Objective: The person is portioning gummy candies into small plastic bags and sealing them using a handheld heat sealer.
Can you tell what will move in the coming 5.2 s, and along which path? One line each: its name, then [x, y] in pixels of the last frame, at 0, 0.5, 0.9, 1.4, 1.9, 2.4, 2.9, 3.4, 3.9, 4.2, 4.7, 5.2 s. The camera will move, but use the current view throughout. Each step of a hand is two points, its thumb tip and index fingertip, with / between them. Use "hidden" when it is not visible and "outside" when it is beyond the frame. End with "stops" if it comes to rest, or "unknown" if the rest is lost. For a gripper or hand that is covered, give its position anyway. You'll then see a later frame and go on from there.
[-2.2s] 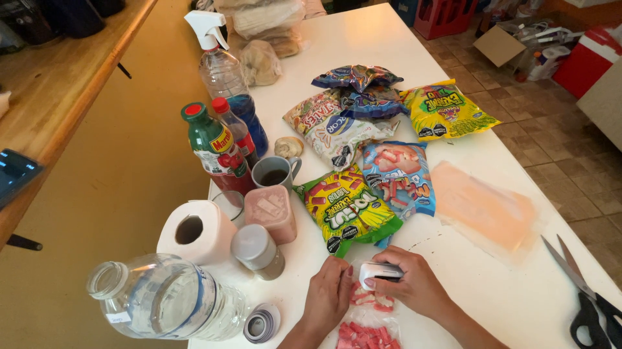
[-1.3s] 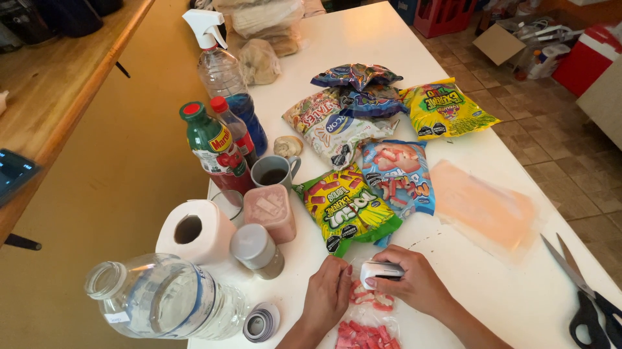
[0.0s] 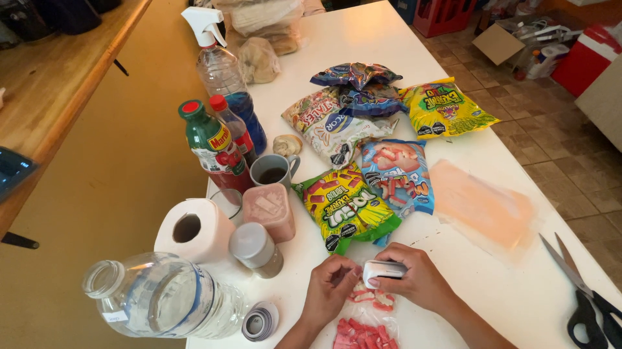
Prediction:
white handheld heat sealer: [384, 272] [386, 273] [385, 273] [389, 272] [407, 271] [437, 261] [452, 264] stops
small clear bag of red and pink gummies: [366, 309] [366, 309] [366, 309] [363, 308] [364, 308] [362, 308] [363, 316] [373, 320] [379, 333] [385, 336] [385, 346] outside
left hand: [359, 271]/[358, 271] [357, 271]/[356, 272] [361, 274]/[360, 272] [350, 265]/[346, 264] [358, 270]/[344, 263] [351, 265]/[349, 260] [349, 271]/[352, 264] [343, 275]/[333, 270] outside [360, 346]/[360, 338] [363, 333]/[353, 323] outside
right hand: [369, 282]/[374, 268] [372, 283]/[376, 268] [371, 286]/[374, 269] [375, 286]/[380, 268] [397, 286]/[403, 270] [421, 272]/[432, 264] [375, 281]/[377, 249] [383, 276]/[380, 267] outside outside outside/[443, 327] outside/[415, 326]

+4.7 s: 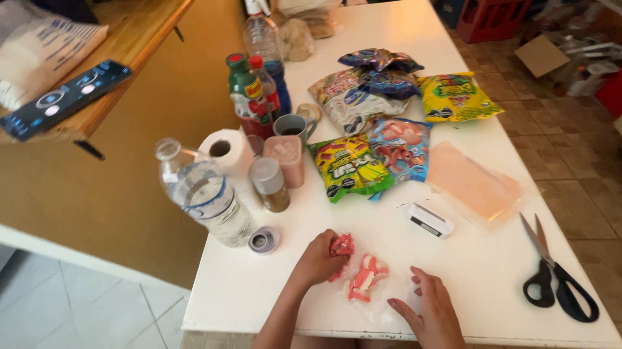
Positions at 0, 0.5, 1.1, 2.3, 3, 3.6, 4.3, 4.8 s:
white handheld heat sealer: [430, 220] [430, 220] [430, 220] [430, 220] [423, 289] [415, 292] [395, 271] [387, 234]
small clear bag of red and pink gummies: [360, 270] [347, 290] [354, 292] [356, 256] [352, 260] [353, 261] [350, 248] [347, 218]
left hand: [343, 257]/[337, 250] [339, 334]/[298, 302] [357, 257]/[340, 250] [391, 291]/[398, 275] [378, 297]/[382, 298] [379, 300]/[381, 299] [373, 276]/[377, 274] [369, 233]/[370, 236]
right hand: [393, 301]/[413, 270] [384, 285]/[388, 262] [379, 289]/[399, 261] [426, 265]/[437, 248] [425, 305]/[417, 279] [412, 319]/[408, 282] [399, 283]/[387, 259] [385, 246]/[380, 227]

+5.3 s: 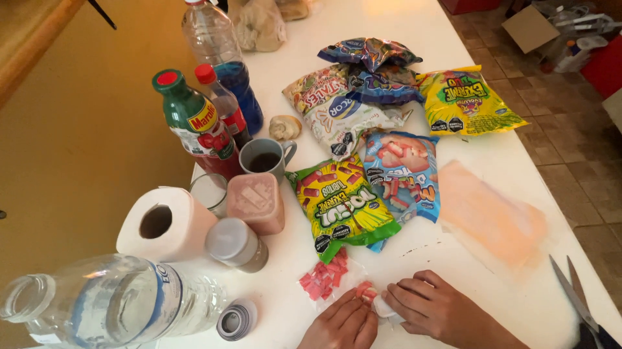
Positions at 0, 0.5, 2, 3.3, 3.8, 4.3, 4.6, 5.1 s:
white handheld heat sealer: [391, 305] [393, 306] [393, 306] [400, 307] stops

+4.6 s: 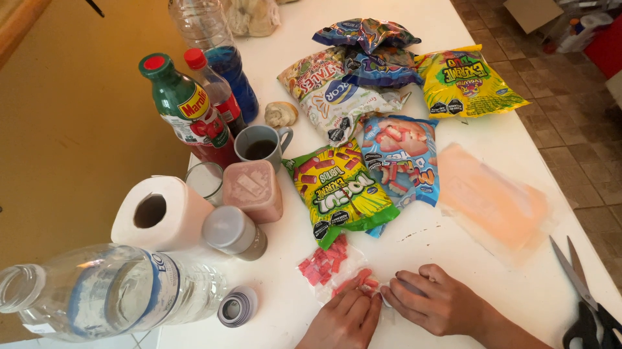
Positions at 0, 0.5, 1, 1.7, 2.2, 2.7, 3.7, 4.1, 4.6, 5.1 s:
white handheld heat sealer: [401, 290] [402, 291] [401, 291] [403, 290] [401, 292] [401, 292] [415, 279] [415, 277] [414, 272] [416, 268]
small clear bag of red and pink gummies: [338, 273] [339, 273] [340, 274] [339, 273] [340, 274] [340, 274] [360, 275] stops
left hand: [372, 300]/[380, 295] [372, 303]/[380, 292] [372, 303]/[381, 294] [372, 303]/[381, 294] [373, 305]/[382, 292] [373, 309]/[382, 301] [368, 312]/[383, 282] [375, 318]/[396, 295] [375, 318]/[392, 295] [373, 319]/[390, 297]
right hand: [398, 301]/[385, 290] [396, 299]/[389, 290] [401, 303]/[388, 291] [401, 301]/[388, 291] [397, 301]/[390, 291] [403, 302]/[391, 291] [412, 286]/[402, 273] [415, 278]/[404, 270] [414, 276]/[402, 268] [417, 273]/[403, 267]

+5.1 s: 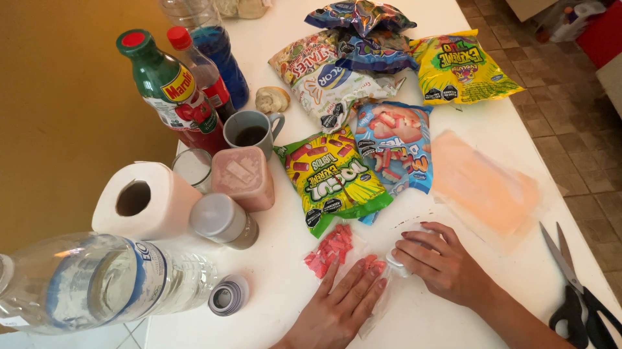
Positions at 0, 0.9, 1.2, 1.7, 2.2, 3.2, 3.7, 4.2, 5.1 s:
white handheld heat sealer: [408, 255] [409, 251] [409, 250] [411, 248] [415, 249] [414, 236] [423, 235] stops
left hand: [365, 305]/[382, 283] [366, 303]/[380, 280] [369, 302]/[380, 278] [363, 300]/[379, 278] [372, 302]/[380, 276] [367, 310]/[384, 294] [369, 310]/[384, 299] [370, 308]/[374, 306] [376, 311]/[367, 306]
right hand: [409, 259]/[395, 254] [412, 261]/[397, 253] [410, 260]/[396, 252] [412, 259]/[397, 249] [416, 258]/[400, 253] [411, 249]/[402, 236] [393, 281]/[405, 284] [407, 273]/[429, 287] [408, 280]/[431, 296]

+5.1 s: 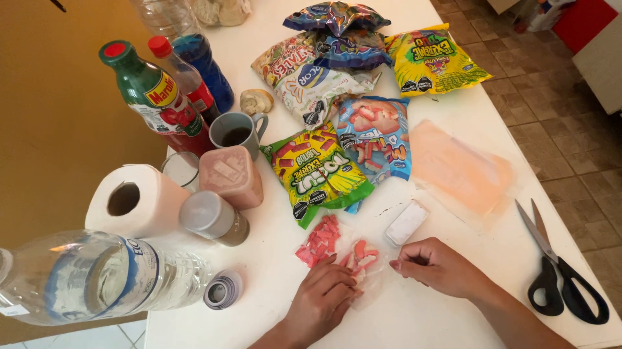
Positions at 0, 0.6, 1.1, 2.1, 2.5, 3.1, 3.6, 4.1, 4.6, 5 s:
white handheld heat sealer: [406, 223] [406, 223] [406, 223] [406, 223] [406, 223] [413, 243] [412, 264] [410, 265] [400, 278] [399, 278]
left hand: [361, 293]/[353, 290] [384, 278]/[379, 279] [385, 278]/[381, 283] [379, 271]/[374, 269] [387, 289]/[379, 281] [369, 300]/[366, 279] [355, 292]/[377, 279] [369, 294]/[382, 290] [371, 295]/[386, 293] [372, 296]/[383, 295]
right hand: [394, 264]/[416, 277] [389, 275]/[408, 282] [389, 266]/[400, 272] [395, 275]/[405, 279] [404, 290]/[412, 270] [412, 257]/[404, 237] [414, 287]/[401, 254] [415, 291]/[398, 257] [405, 301]/[390, 275] [402, 302]/[390, 278]

